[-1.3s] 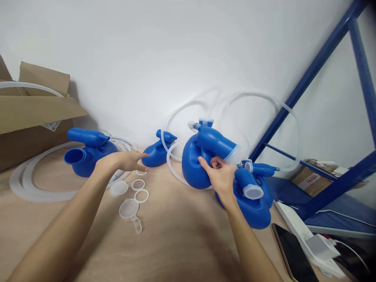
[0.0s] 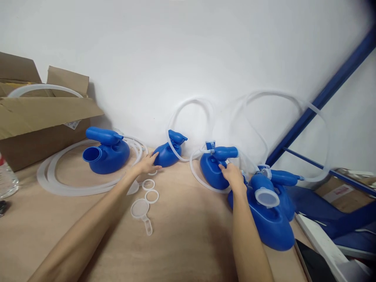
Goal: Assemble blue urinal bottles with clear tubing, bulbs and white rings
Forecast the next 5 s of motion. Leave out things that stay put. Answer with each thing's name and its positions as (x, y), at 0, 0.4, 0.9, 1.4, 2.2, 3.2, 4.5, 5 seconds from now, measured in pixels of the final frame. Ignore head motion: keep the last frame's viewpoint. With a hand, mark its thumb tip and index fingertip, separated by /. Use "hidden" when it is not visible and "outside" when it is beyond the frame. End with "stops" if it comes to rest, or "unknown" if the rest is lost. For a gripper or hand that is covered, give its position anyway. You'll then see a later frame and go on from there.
blue urinal bottle with tubing: (167, 153) (174, 155) (183, 170) (192, 189) (189, 192) (190, 190) (190, 196) (187, 196)
white plastic ring: (149, 185) (149, 185) (149, 185) (149, 184) (149, 182) (167, 168) hidden (166, 177)
left hand: (162, 167)/(158, 152) (173, 163)/(165, 151) (191, 185)/(187, 170) (167, 197)/(166, 199) (150, 190)/(155, 186) (172, 174)/(173, 164) (178, 186)/(184, 164) (152, 199)/(164, 175)
right hand: (221, 164)/(224, 169) (223, 164)/(222, 169) (220, 164)/(220, 166) (209, 166)/(220, 159) (202, 185)/(197, 174) (203, 185)/(198, 174) (204, 187)/(197, 177) (193, 191)/(190, 173)

